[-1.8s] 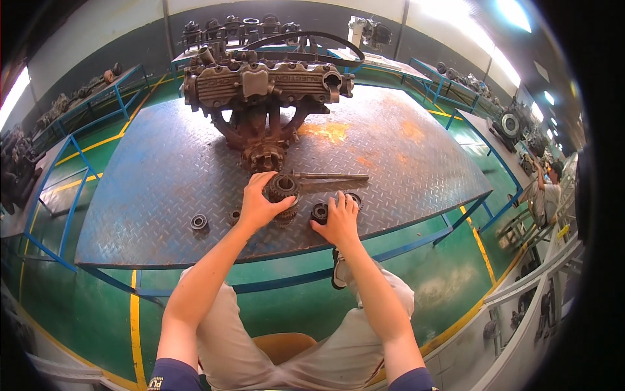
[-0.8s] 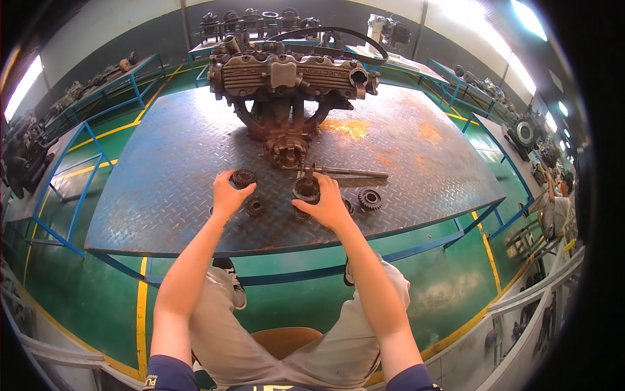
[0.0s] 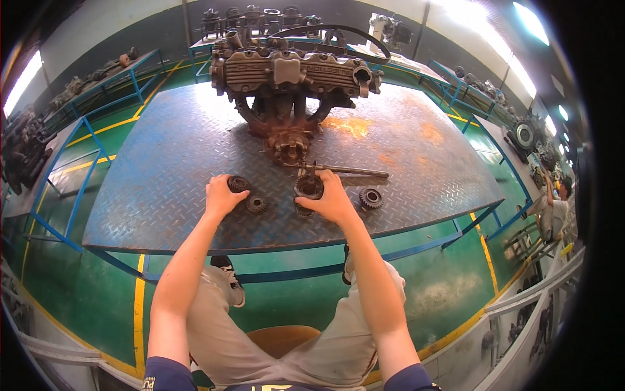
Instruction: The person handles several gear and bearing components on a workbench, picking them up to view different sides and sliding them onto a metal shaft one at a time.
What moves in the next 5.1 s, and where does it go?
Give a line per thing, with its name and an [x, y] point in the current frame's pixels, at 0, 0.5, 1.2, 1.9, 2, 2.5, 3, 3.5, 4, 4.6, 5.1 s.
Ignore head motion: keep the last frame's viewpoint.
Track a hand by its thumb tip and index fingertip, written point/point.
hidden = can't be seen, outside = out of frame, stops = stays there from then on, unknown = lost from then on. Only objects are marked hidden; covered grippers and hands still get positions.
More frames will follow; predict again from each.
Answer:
large splined synchronizer sleeve: [309, 188] [309, 181] [337, 152] [369, 186] [369, 188] [369, 191] stops
thin synchronizer ring: hidden hidden [307, 193] [305, 192] [304, 191] [304, 192] [300, 181] [300, 165] [272, 172] [280, 202] [280, 204]
toothed steel hub: hidden hidden hidden hidden hidden hidden [307, 197] [305, 193] [308, 192] [313, 166] [362, 164]
left hand: [245, 192]/[229, 177] [241, 197]/[227, 189] [299, 204]/[285, 171] [312, 204]/[300, 178] [312, 204]/[299, 178] [308, 201]/[299, 178] [309, 192]/[300, 172] [304, 175]/[295, 151] [280, 172]/[268, 166] [289, 210]/[275, 194] [284, 210]/[276, 189]
right hand: [299, 200]/[314, 173] [298, 195]/[315, 170] [319, 159]/[344, 142] [355, 191]/[377, 185] [355, 193]/[377, 186] [355, 198]/[376, 189] [319, 211]/[333, 178] [297, 208]/[309, 179] [298, 207]/[316, 181] [297, 180]/[317, 158] [349, 171]/[370, 158]

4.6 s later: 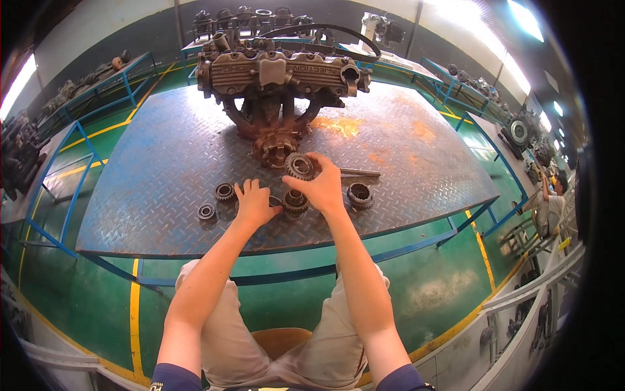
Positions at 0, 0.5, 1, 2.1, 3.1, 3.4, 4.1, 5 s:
toothed steel hub: [300, 167] [351, 164] [364, 187] stops
small metal bearing sleeve: [295, 195] [295, 195] [294, 193] [297, 165] [242, 203] [242, 214] [250, 218] hidden
thin synchronizer ring: [295, 199] [295, 199] [295, 199] [298, 197] [296, 198] [296, 189] [365, 168] [364, 185]
left hand: [280, 211]/[265, 196] [274, 211]/[266, 191] [293, 199]/[289, 183] [302, 174]/[293, 162] [246, 209]/[239, 200] [249, 228]/[245, 215] [256, 230]/[253, 215] [281, 213]/[277, 196]
right hand: [286, 181]/[306, 159] [338, 172]/[360, 157] [355, 196]/[370, 181] [292, 217]/[304, 185] [289, 210]/[299, 188] [288, 202]/[299, 177] [356, 174]/[371, 159] [357, 191]/[371, 179]

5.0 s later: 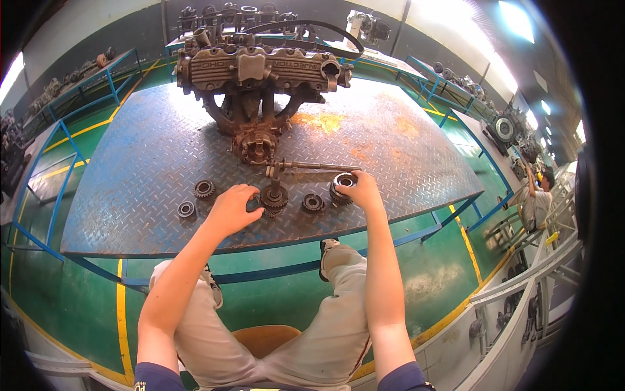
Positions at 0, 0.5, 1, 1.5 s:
toothed steel hub: [344, 182] [342, 181] [356, 173] [371, 190]
thin synchronizer ring: [345, 181] [344, 180] [358, 171] [373, 188]
left hand: [260, 210]/[256, 192] [264, 208]/[260, 193] [267, 210]/[262, 189] [276, 210]/[265, 183]
right hand: [338, 187]/[353, 174] [339, 189]/[351, 176] [348, 177]/[361, 170] [364, 192]/[376, 187]

